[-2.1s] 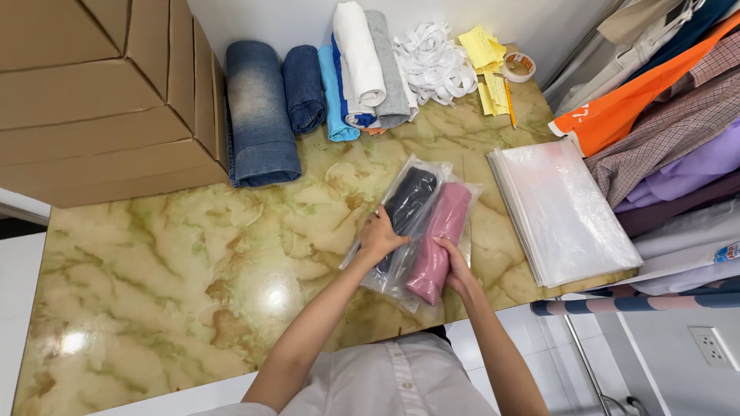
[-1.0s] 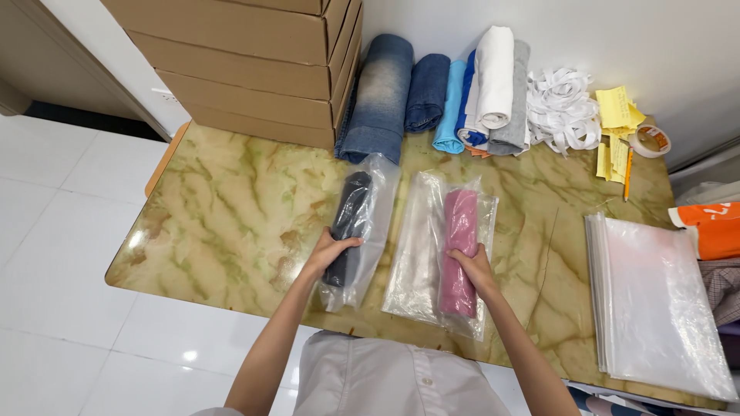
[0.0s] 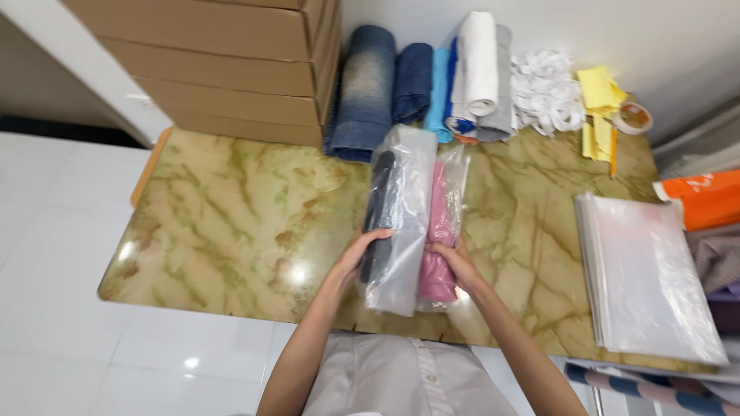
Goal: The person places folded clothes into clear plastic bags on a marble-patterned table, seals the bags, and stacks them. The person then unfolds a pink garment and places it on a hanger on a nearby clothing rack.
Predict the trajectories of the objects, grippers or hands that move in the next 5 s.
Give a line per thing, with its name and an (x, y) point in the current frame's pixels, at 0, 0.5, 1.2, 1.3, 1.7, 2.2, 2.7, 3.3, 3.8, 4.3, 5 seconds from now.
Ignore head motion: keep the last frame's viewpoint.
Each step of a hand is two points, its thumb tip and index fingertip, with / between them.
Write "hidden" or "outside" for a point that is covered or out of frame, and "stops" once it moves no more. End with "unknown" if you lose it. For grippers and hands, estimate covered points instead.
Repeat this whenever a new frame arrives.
pink rolled garment in clear plastic bag: (441, 229) (301, 201) (271, 214) stops
black rolled garment: (378, 217) (230, 240) (387, 200) (410, 199) (427, 223) (378, 213) (435, 209) (506, 248) (510, 232) stops
clear plastic zip bag: (399, 220) (252, 232) (411, 202) (433, 203) (454, 230) (384, 221) (426, 207) (432, 243) (443, 247) (434, 235) (437, 231)
left hand: (395, 230)/(382, 226) (270, 242)/(239, 238) (406, 226)/(386, 211) (415, 216)/(405, 205) (420, 211)/(427, 227) (390, 219)/(362, 199) (412, 228)/(410, 197) (357, 239)/(358, 226) (373, 240)/(377, 228) (377, 198)/(372, 190) (402, 173)/(398, 180)
right hand: (415, 246)/(433, 228) (282, 225)/(302, 208) (409, 198)/(418, 200) (435, 196)/(439, 197) (487, 209)/(478, 215) (411, 217)/(424, 210) (413, 208)/(438, 197) (504, 237)/(518, 234) (398, 214)/(399, 197) (390, 163)/(393, 166) (432, 148)/(425, 151)

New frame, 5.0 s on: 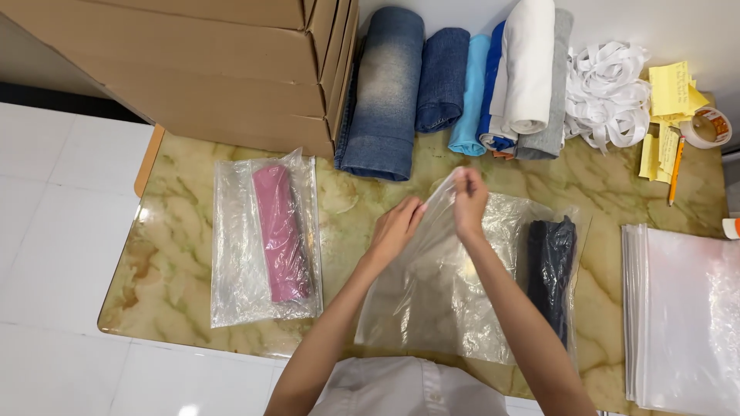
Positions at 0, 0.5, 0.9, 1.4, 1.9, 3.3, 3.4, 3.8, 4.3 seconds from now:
black rolled garment: (552, 275) (552, 275) (552, 275) (552, 275) (552, 275) (552, 275) (552, 275) (518, 273) (494, 274)
clear plastic zip bag: (462, 275) (473, 266) (477, 277) (480, 286) (482, 288) (464, 278) (456, 273) (443, 268) (432, 278)
left hand: (426, 208)/(421, 212) (356, 259)/(351, 260) (427, 252)/(428, 243) (445, 256)/(438, 249) (430, 245)/(430, 246) (440, 261)/(443, 242) (442, 250)/(442, 239) (431, 235)/(458, 253) (486, 279)/(466, 263)
right hand: (462, 171)/(453, 173) (527, 166)/(517, 169) (530, 168)/(518, 176) (532, 176)/(517, 187) (539, 193)/(535, 192) (407, 272)/(404, 266) (435, 249)/(427, 241) (532, 270)/(535, 275) (509, 271)/(503, 271)

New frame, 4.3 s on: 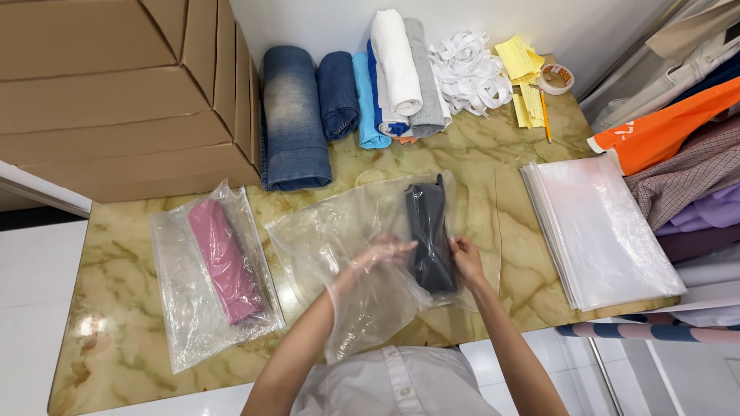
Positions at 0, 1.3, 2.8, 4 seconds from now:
black rolled garment: (430, 237) (396, 233) (241, 233) (406, 251)
clear plastic zip bag: (382, 260) (366, 268) (406, 228) (406, 228)
left hand: (419, 239)/(405, 237) (403, 231)/(408, 237) (266, 236)/(233, 210) (407, 256)/(386, 217)
right hand: (451, 236)/(447, 239) (436, 237)/(434, 240) (390, 245)/(392, 235) (460, 200)/(433, 187)

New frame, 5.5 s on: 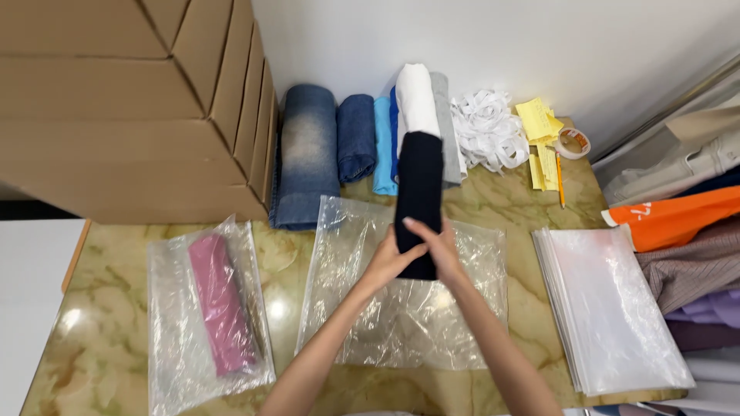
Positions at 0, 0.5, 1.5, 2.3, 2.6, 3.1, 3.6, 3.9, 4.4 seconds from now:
black rolled garment: (419, 205) (466, 124) (433, 126) (437, 118) stops
left hand: (430, 246)/(412, 229) (437, 141)/(405, 123) (417, 139)/(389, 132) (414, 155)/(387, 133) (398, 247)/(388, 223) (334, 294)/(325, 273) (300, 305)/(293, 304) (392, 330)/(387, 306) (347, 333)/(336, 308)
right hand: (399, 217)/(422, 208) (447, 124)/(470, 121) (438, 111)/(454, 114) (452, 176)/(462, 158) (423, 258)/(428, 242) (492, 324)/(505, 308) (498, 300)/(507, 298) (393, 333)/(389, 314) (481, 322)/(496, 303)

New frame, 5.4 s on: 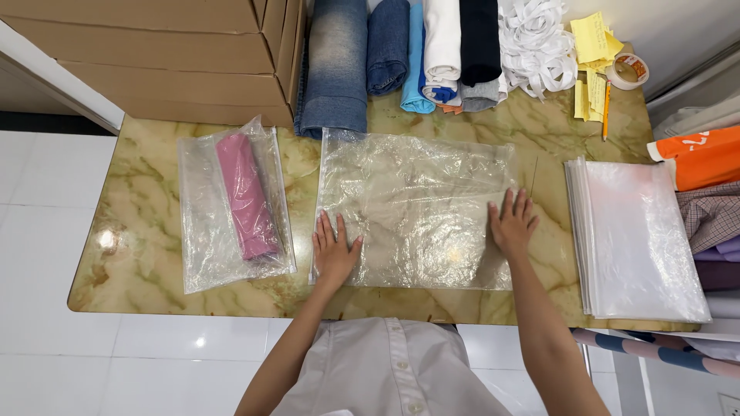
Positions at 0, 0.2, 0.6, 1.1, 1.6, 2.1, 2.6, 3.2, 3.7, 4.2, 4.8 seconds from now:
clear plastic zip bag: (416, 210) (421, 211) (417, 210) (421, 214) (425, 217) (424, 218) (431, 219) (449, 223) (450, 227) (450, 230) (456, 231)
left hand: (362, 235)/(339, 215) (377, 216)/(357, 194) (370, 200)/(363, 179) (370, 201)/(363, 179) (371, 203)/(364, 180) (340, 195)/(330, 172) (340, 216)/(342, 222) (417, 223)/(418, 222) (414, 231)/(405, 235) (328, 180)/(322, 184) (336, 167)/(341, 169)
right hand: (489, 202)/(508, 189) (439, 202)/(444, 189) (438, 189)/(442, 163) (426, 173)/(435, 156) (495, 162)/(511, 146) (453, 200)/(456, 181) (352, 267)/(348, 227) (422, 224)/(413, 233) (421, 231)/(412, 240) (505, 245)/(489, 252) (541, 235)/(528, 240)

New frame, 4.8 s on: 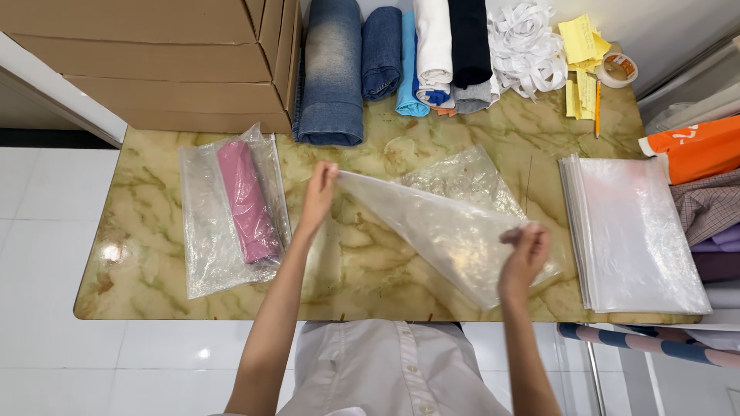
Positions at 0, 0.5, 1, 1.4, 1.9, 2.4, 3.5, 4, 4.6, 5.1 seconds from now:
clear plastic zip bag: (453, 225) (487, 242) (442, 239) (434, 241) (436, 238) (436, 237) (431, 232) stops
left hand: (334, 166)/(339, 168) (417, 200)/(414, 198) (373, 221)/(369, 224) (366, 229)/(362, 232) (364, 226)/(362, 233) (362, 224)/(357, 229) (405, 196)/(403, 178) (403, 196)/(400, 177) (423, 207)/(423, 188) (404, 213)/(399, 193)
right hand: (536, 226)/(523, 231) (585, 278)/(565, 283) (514, 251)/(512, 255) (510, 237)/(514, 243) (505, 231)/(515, 237) (509, 223)/(519, 233) (491, 223)/(504, 206) (405, 215)/(416, 195) (480, 226)/(489, 206) (478, 226)/(488, 207)

